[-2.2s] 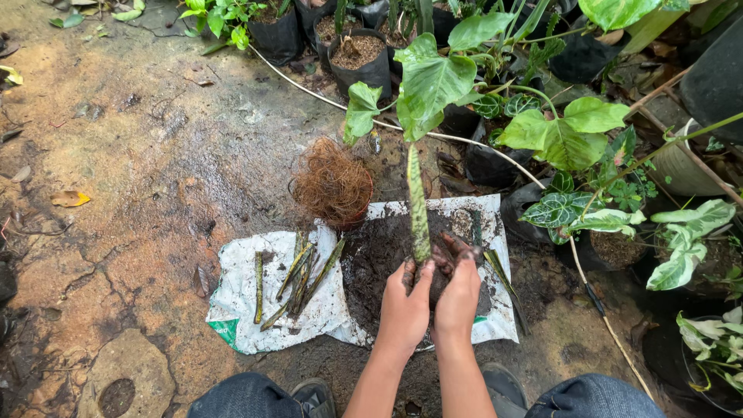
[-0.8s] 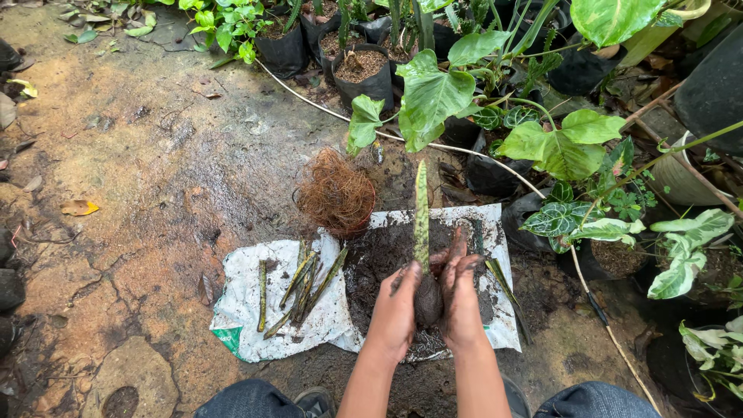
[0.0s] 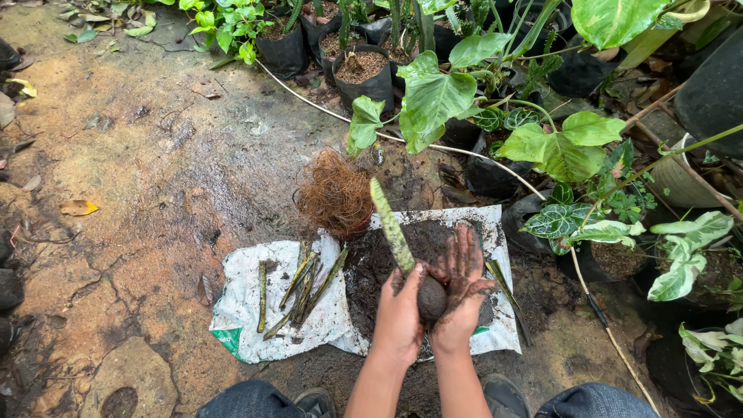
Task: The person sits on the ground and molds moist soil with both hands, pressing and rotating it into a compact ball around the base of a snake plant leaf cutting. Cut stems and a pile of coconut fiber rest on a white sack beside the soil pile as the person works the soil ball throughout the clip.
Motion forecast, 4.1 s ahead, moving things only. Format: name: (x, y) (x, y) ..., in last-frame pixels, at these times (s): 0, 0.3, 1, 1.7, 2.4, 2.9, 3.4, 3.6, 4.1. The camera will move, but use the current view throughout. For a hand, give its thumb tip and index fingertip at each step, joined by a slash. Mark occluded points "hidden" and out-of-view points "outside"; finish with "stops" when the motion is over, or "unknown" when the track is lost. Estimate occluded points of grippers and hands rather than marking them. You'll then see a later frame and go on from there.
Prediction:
soil ball with snake plant leaf cutting: (428, 295) (436, 295) (435, 291) (418, 292) (374, 282) (389, 295) (400, 304) stops
left hand: (418, 266)/(427, 266) (425, 272)/(434, 264) (411, 261)/(436, 264) (400, 271)/(411, 266) (362, 263)/(358, 257) (378, 273)/(370, 265) (387, 287)/(377, 280) (391, 288)/(379, 281) (392, 284)/(384, 279)
right hand: (496, 279)/(474, 231) (485, 276)/(476, 240) (490, 258)/(448, 239) (467, 267)/(449, 242) (443, 251)/(436, 243) (428, 268)/(435, 261) (429, 285)/(442, 267) (429, 285)/(435, 271) (435, 281)/(438, 269)

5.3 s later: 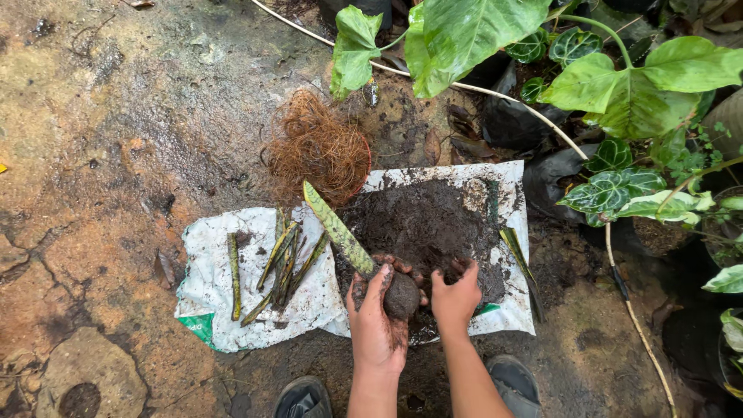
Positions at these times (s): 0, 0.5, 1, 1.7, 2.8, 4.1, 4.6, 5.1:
soil ball with snake plant leaf cutting: (398, 294) (394, 293) (385, 293) (381, 294) (378, 291) (372, 288) (368, 283) (383, 281)
left hand: (382, 269)/(384, 260) (374, 268)/(383, 261) (366, 267)/(376, 260) (359, 269)/(371, 265) (354, 267)/(368, 261) (347, 265)/(362, 259) (338, 260)/(356, 254) (355, 244)/(374, 238)
right hand: (436, 268)/(461, 257) (448, 273)/(467, 263) (452, 253)/(441, 221) (476, 228)/(487, 220) (424, 243)/(429, 224) (402, 265)/(400, 241) (409, 247)/(403, 233) (463, 205)/(457, 197)

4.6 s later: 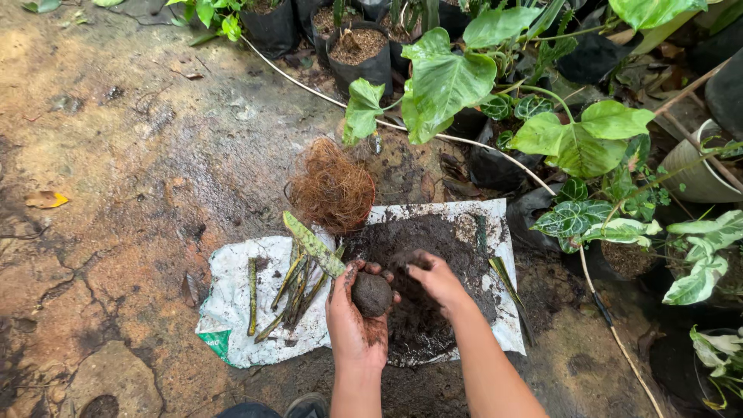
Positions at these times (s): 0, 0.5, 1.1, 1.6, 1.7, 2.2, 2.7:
soil ball with snake plant leaf cutting: (370, 291) (382, 280) (380, 286) stops
left hand: (346, 270)/(361, 266) (360, 248)/(375, 245) (365, 252)/(381, 255) stops
right hand: (407, 271)/(402, 260) (451, 230)/(447, 224) (427, 254)/(432, 238) (402, 296)/(396, 282) (402, 296)/(395, 278) (394, 300)/(384, 283) (372, 322)/(367, 298)

